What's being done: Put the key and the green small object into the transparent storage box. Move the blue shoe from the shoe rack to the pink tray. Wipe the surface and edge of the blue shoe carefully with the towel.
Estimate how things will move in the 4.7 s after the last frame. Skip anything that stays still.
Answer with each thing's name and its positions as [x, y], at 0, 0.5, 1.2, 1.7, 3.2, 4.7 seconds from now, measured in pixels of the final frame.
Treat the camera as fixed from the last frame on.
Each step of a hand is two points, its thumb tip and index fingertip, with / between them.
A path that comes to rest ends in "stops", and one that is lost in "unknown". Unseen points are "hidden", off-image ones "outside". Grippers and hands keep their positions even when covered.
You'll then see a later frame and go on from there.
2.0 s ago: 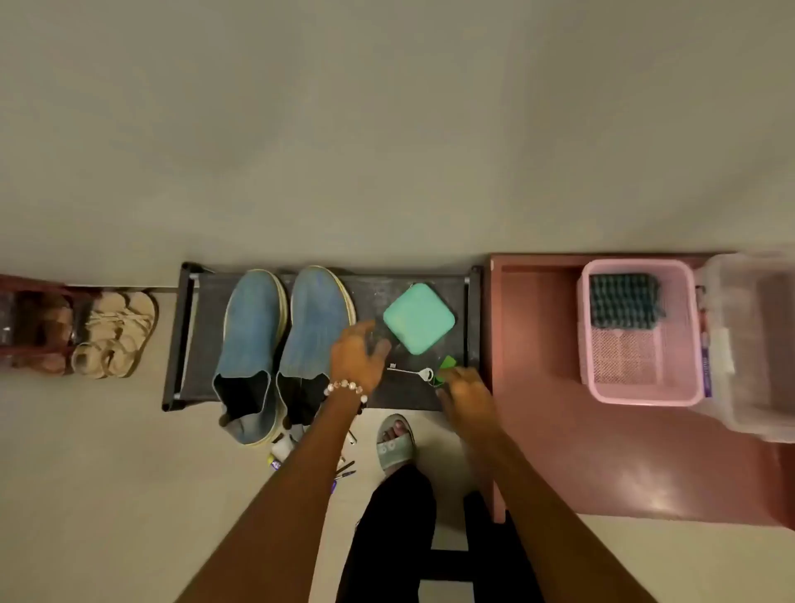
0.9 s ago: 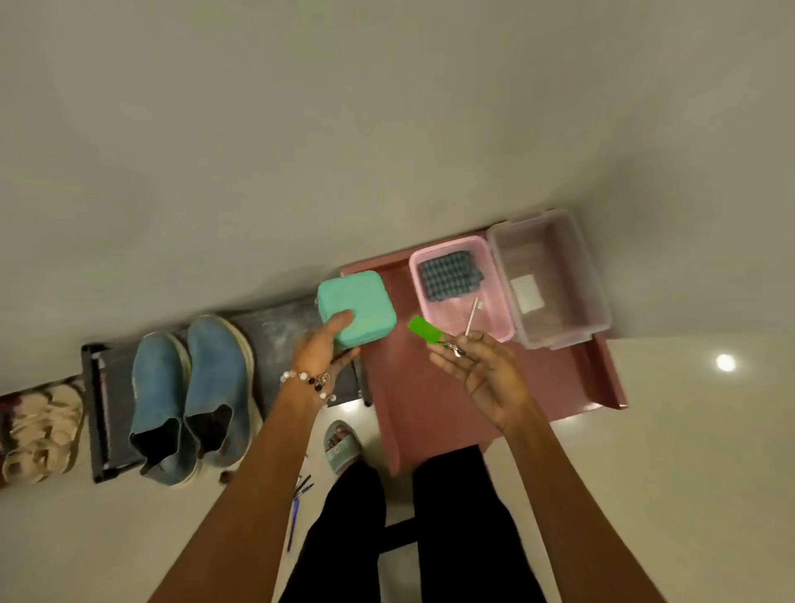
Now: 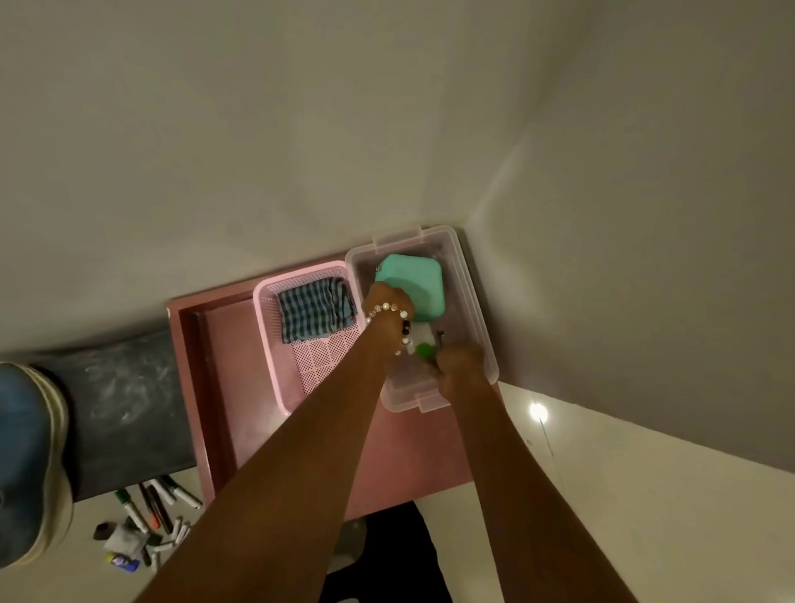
blue slip-on shoe: [22, 463] [22, 463] [22, 463] [6, 460] [274, 584] outside
blue checked towel: [316, 310] [316, 310] [316, 310] [316, 310] [316, 310] [281, 587]
left hand: [398, 289]/[388, 291] [360, 323]/[368, 311] outside/[16, 522] outside [236, 548]/[231, 503] outside
right hand: [425, 355]/[430, 349] [432, 367]/[426, 355] [120, 491]/[108, 489] outside/[41, 448] [304, 504]/[328, 505] outside

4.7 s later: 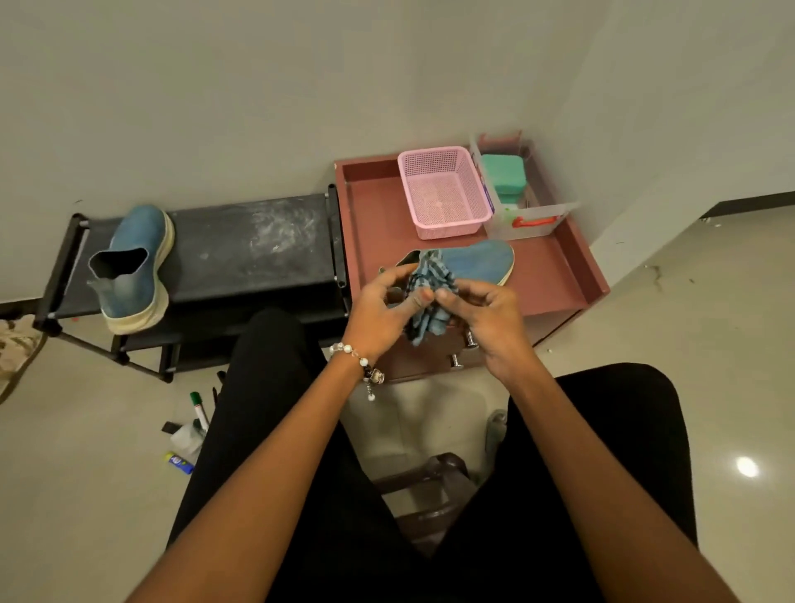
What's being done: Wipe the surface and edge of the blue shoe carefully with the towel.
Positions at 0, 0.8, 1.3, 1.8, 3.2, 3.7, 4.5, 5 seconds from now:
blue slip-on shoe: [457, 266] [457, 266] [457, 266] [457, 266] [457, 266] [434, 271] [424, 261] [424, 262]
blue checked towel: [430, 296] [420, 314] [438, 303] [419, 324] [474, 308] [417, 312] [427, 306] [438, 303]
left hand: [438, 286]/[425, 269] [392, 290]/[375, 275] [447, 335]/[432, 290] [418, 308]/[422, 309] [444, 346]/[460, 323] [377, 293]/[373, 274] [380, 286]/[375, 286] [380, 287]/[374, 280]
right hand: [438, 292]/[436, 282] [438, 310]/[446, 290] [447, 285]/[433, 283] [440, 298]/[434, 299] [463, 283]/[459, 278] [411, 331]/[406, 297] [431, 324]/[432, 297] [440, 313]/[445, 298]

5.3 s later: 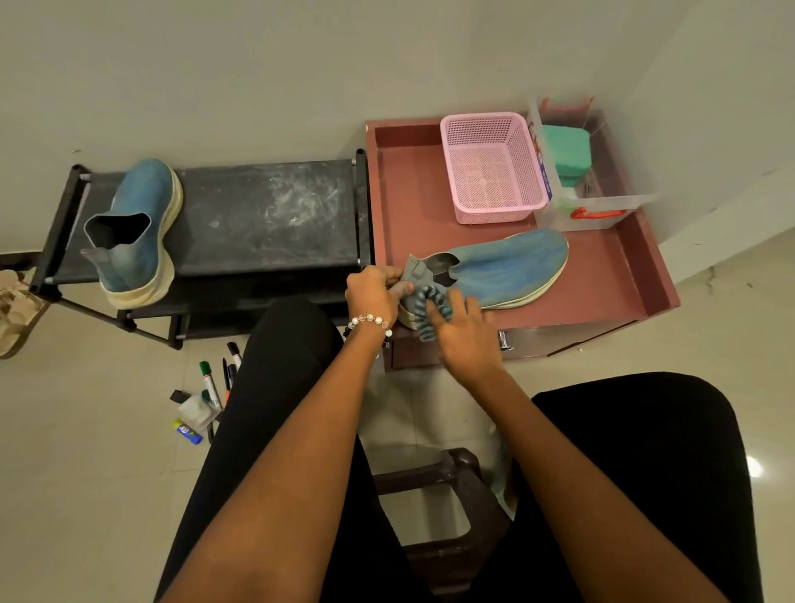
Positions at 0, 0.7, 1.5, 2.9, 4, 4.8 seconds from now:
blue checked towel: [432, 311] [457, 306] [463, 303] [439, 296] [447, 318] [455, 312]
left hand: [410, 283]/[404, 272] [411, 277]/[401, 267] [412, 274]/[403, 266] [420, 281]/[407, 276] [421, 280]/[411, 280] [400, 295]/[414, 259]
right hand: [442, 337]/[433, 301] [460, 315]/[465, 308] [470, 316]/[469, 310] [445, 313]/[444, 303] [454, 335]/[452, 312] [465, 325]/[464, 307]

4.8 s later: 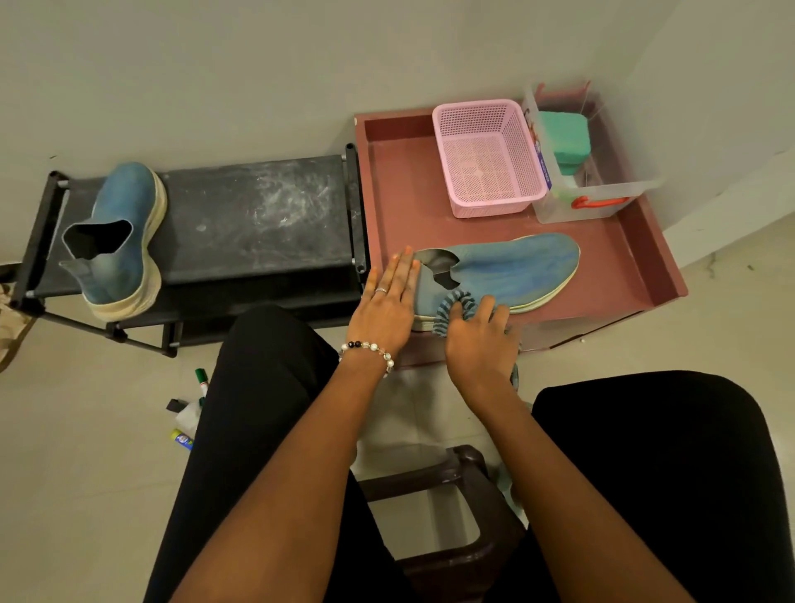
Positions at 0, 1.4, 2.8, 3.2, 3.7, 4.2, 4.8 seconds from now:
blue checked towel: [455, 311] [430, 291] [445, 298] [446, 296] [434, 291] [478, 324] [461, 308]
left hand: [397, 297]/[410, 258] [396, 289]/[417, 253] [389, 288]/[415, 249] [393, 288]/[416, 249] [395, 291]/[415, 250] [398, 291]/[416, 247] [427, 324]/[431, 284]
right hand: [466, 325]/[464, 306] [423, 305]/[430, 297] [453, 307]/[454, 302] [458, 306]/[455, 302] [437, 302]/[442, 296] [487, 311]/[469, 288] [470, 323]/[464, 300]

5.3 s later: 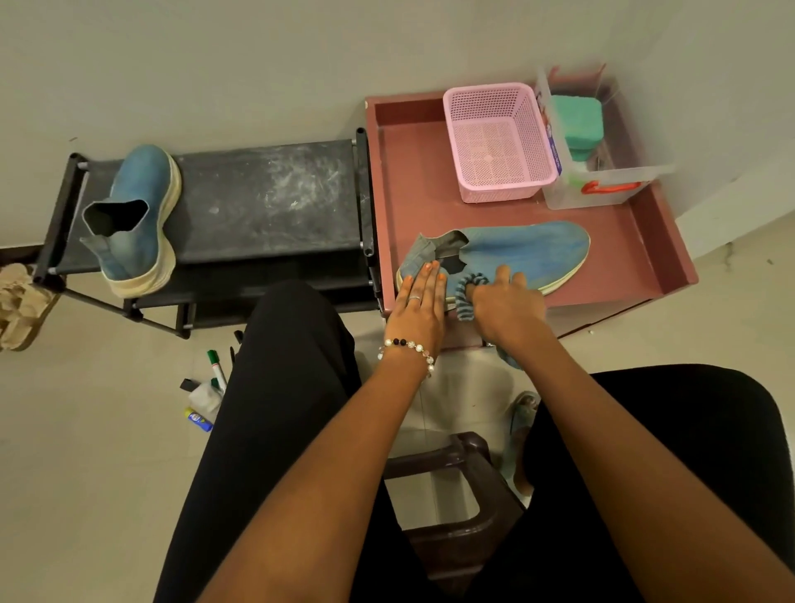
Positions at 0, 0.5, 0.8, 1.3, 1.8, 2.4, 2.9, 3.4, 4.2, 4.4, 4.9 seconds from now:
blue checked towel: [471, 296] [468, 296] [457, 283] [456, 284] [456, 280] [458, 283] [454, 279] [451, 280] [472, 291] [457, 282] [462, 282]
left hand: [434, 306]/[439, 264] [430, 311]/[437, 263] [434, 307]/[437, 264] [436, 303]/[437, 262] [434, 304]/[435, 264] [432, 306]/[437, 264] [430, 315]/[436, 267] [435, 311]/[435, 267] [428, 315]/[438, 265] [430, 313]/[438, 265] [424, 322]/[438, 265]
right hand: [483, 302]/[479, 293] [478, 298]/[478, 292] [467, 291]/[463, 283] [469, 288]/[465, 281] [465, 292]/[459, 278] [469, 293]/[465, 282] [464, 284]/[460, 278] [460, 286]/[457, 280] [486, 293]/[482, 289] [469, 289]/[456, 275] [478, 287]/[463, 275]

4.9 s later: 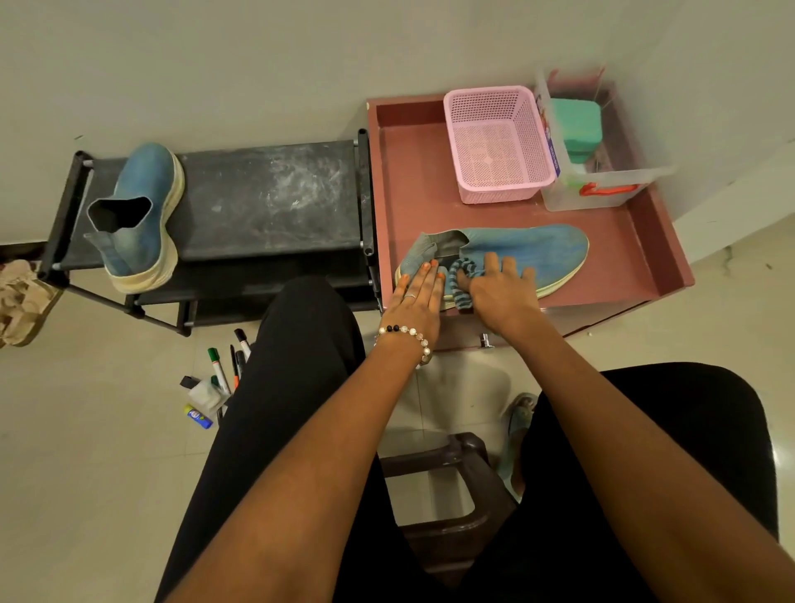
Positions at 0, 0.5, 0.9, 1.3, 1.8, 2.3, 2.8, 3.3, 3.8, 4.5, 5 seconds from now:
blue checked towel: [461, 281] [477, 299] [489, 297] [458, 288] [453, 280] [459, 286] [458, 287] [459, 294] [489, 298] [476, 277] [562, 329]
left hand: [423, 320]/[437, 264] [424, 318]/[438, 264] [423, 317]/[440, 263] [426, 316]/[438, 262] [427, 315]/[438, 264] [421, 325]/[437, 265] [424, 336]/[437, 266] [425, 338]/[437, 266] [423, 322]/[439, 264] [428, 314]/[438, 262] [441, 307]/[458, 263]
right hand: [477, 286]/[462, 274] [484, 301]/[487, 295] [506, 309]/[504, 299] [471, 295]/[470, 290] [466, 288]/[463, 281] [474, 292]/[470, 282] [470, 288]/[470, 283] [471, 296]/[463, 286] [511, 303]/[498, 293] [471, 293]/[472, 291] [575, 313]/[557, 277]

